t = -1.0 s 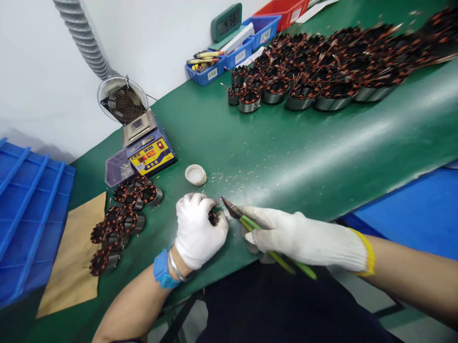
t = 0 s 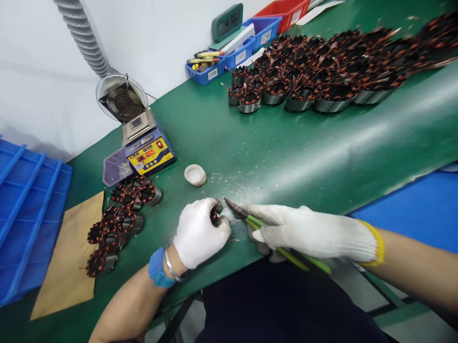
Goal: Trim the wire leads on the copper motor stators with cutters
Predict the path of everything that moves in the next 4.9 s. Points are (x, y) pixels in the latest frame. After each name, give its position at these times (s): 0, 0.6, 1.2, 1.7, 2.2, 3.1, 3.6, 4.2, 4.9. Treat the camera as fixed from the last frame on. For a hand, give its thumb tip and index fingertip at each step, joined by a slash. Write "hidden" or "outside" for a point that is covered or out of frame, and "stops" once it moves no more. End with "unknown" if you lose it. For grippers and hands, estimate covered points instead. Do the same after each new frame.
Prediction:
green-handled wire cutters: (262, 230) (271, 208) (272, 241) (264, 235) (287, 206) (322, 161) stops
copper-wound motor stator: (213, 215) (210, 228) (214, 215) (215, 217) (215, 218) (143, 228) stops
copper-wound motor stator: (250, 102) (250, 102) (250, 102) (250, 102) (250, 102) (250, 102) (244, 126) (231, 226) (215, 221)
left hand: (217, 217)/(220, 210) (216, 238)/(227, 236) (221, 216)/(217, 203) (221, 220)/(223, 208) (221, 220)/(223, 209) (147, 223)/(144, 214) (209, 240)/(205, 215) (225, 217)/(229, 218) (223, 210)/(226, 216)
right hand: (249, 236)/(234, 218) (256, 216)/(249, 199) (254, 250)/(251, 239) (244, 240)/(241, 232) unknown

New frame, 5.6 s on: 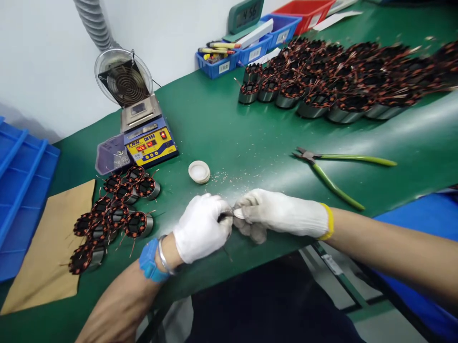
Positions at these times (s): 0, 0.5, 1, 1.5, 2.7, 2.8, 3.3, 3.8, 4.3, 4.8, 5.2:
copper-wound motor stator: (221, 219) (220, 222) (221, 229) (225, 239) (233, 248) (229, 285) (232, 242) (195, 212) (208, 225) (221, 226) (226, 222)
left hand: (225, 216)/(229, 223) (227, 220)/(233, 218) (229, 236)/(219, 223) (230, 246)/(224, 227) (244, 268)/(237, 247) (251, 298)/(246, 283) (240, 249)/(222, 234) (204, 211)/(187, 207) (213, 228)/(213, 211) (229, 223)/(235, 224) (230, 216)/(231, 219)
right hand: (232, 219)/(243, 228) (239, 196)/(246, 226) (237, 222)/(246, 227) (272, 225)/(250, 224) (259, 241)/(273, 258) (268, 263)/(276, 269) (266, 234)/(256, 229) (219, 252)/(202, 208) (238, 258)/(233, 232) (243, 222)/(240, 223) (241, 221)/(243, 226)

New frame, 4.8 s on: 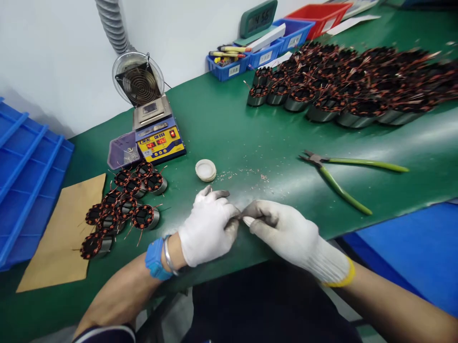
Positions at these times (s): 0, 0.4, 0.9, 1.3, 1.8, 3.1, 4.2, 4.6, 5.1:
left hand: (234, 220)/(239, 221) (235, 213)/(236, 217) (236, 213)/(236, 217) (237, 215)/(236, 218) (238, 215)/(237, 219) (219, 229)/(235, 206) (231, 218)/(235, 225) (232, 215)/(235, 223) (235, 218)/(237, 226)
right hand: (247, 220)/(244, 221) (246, 219)/(247, 224) (250, 214)/(242, 215) (253, 218)/(242, 214) (250, 216)/(246, 220) (258, 220)/(264, 225) (244, 221)/(244, 220) (254, 222)/(241, 217) (252, 222)/(238, 216)

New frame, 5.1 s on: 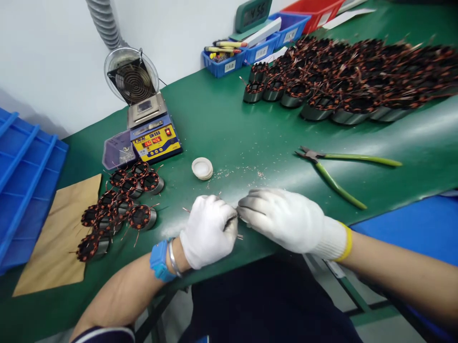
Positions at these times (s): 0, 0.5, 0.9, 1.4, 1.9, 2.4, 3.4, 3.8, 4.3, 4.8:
copper-wound motor stator: (225, 225) (225, 225) (226, 225) (230, 238) (227, 219) (220, 231) (223, 217) stops
left hand: (232, 216)/(234, 224) (231, 216)/(232, 224) (232, 217)/(231, 226) (240, 238)/(246, 242) (232, 213)/(231, 215) (228, 235)/(237, 227) (229, 213)/(235, 215) (227, 208)/(230, 211) stops
right hand: (248, 219)/(235, 213) (251, 220)/(236, 219) (244, 219)/(238, 214) (261, 209)/(254, 208) (244, 207)/(243, 209) (270, 240)/(270, 236) (243, 213)/(232, 207) (242, 212)/(235, 208) (240, 210)/(241, 220) (238, 207)/(239, 218)

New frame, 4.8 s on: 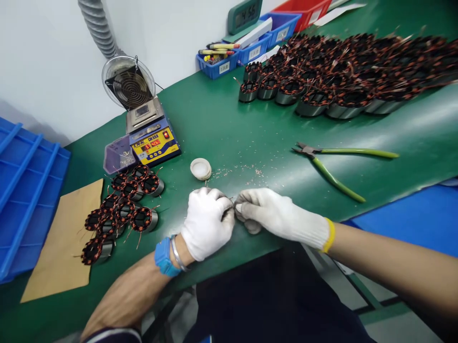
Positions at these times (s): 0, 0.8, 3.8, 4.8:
green-handled wire cutters: (338, 164) (338, 164) (266, 224) (282, 239)
copper-wound motor stator: (223, 213) (225, 217) (214, 199) (222, 212)
left hand: (229, 208)/(230, 211) (232, 211)/(231, 214) (218, 195)/(223, 198) (227, 204)/(228, 210)
right hand: (238, 206)/(239, 217) (243, 210)/(242, 217) (253, 235)/(238, 223) (260, 254)/(255, 245)

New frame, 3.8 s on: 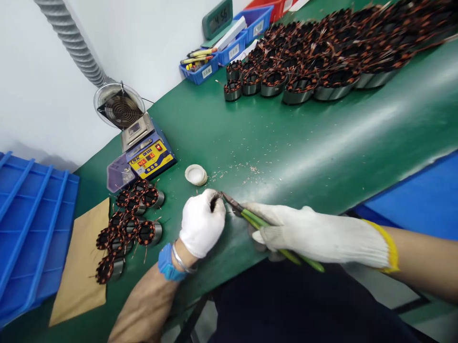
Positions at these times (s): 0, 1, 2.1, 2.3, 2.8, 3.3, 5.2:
green-handled wire cutters: (260, 225) (277, 240) (260, 226) (257, 224) (270, 216) (265, 243) (302, 136)
copper-wound motor stator: (213, 205) (220, 217) (215, 211) (215, 212) (203, 230) (210, 224) (146, 212)
left hand: (216, 200)/(221, 202) (225, 208)/(227, 214) (217, 207)/(218, 204) (217, 208)/(220, 206) (220, 231)/(215, 226) (213, 217)/(216, 222) (156, 216)/(154, 202)
right hand: (254, 237)/(239, 225) (263, 256)/(259, 247) (244, 237)/(239, 226) (243, 234)/(237, 224) (252, 225)/(245, 215) (252, 260)/(244, 246) (287, 134)/(295, 118)

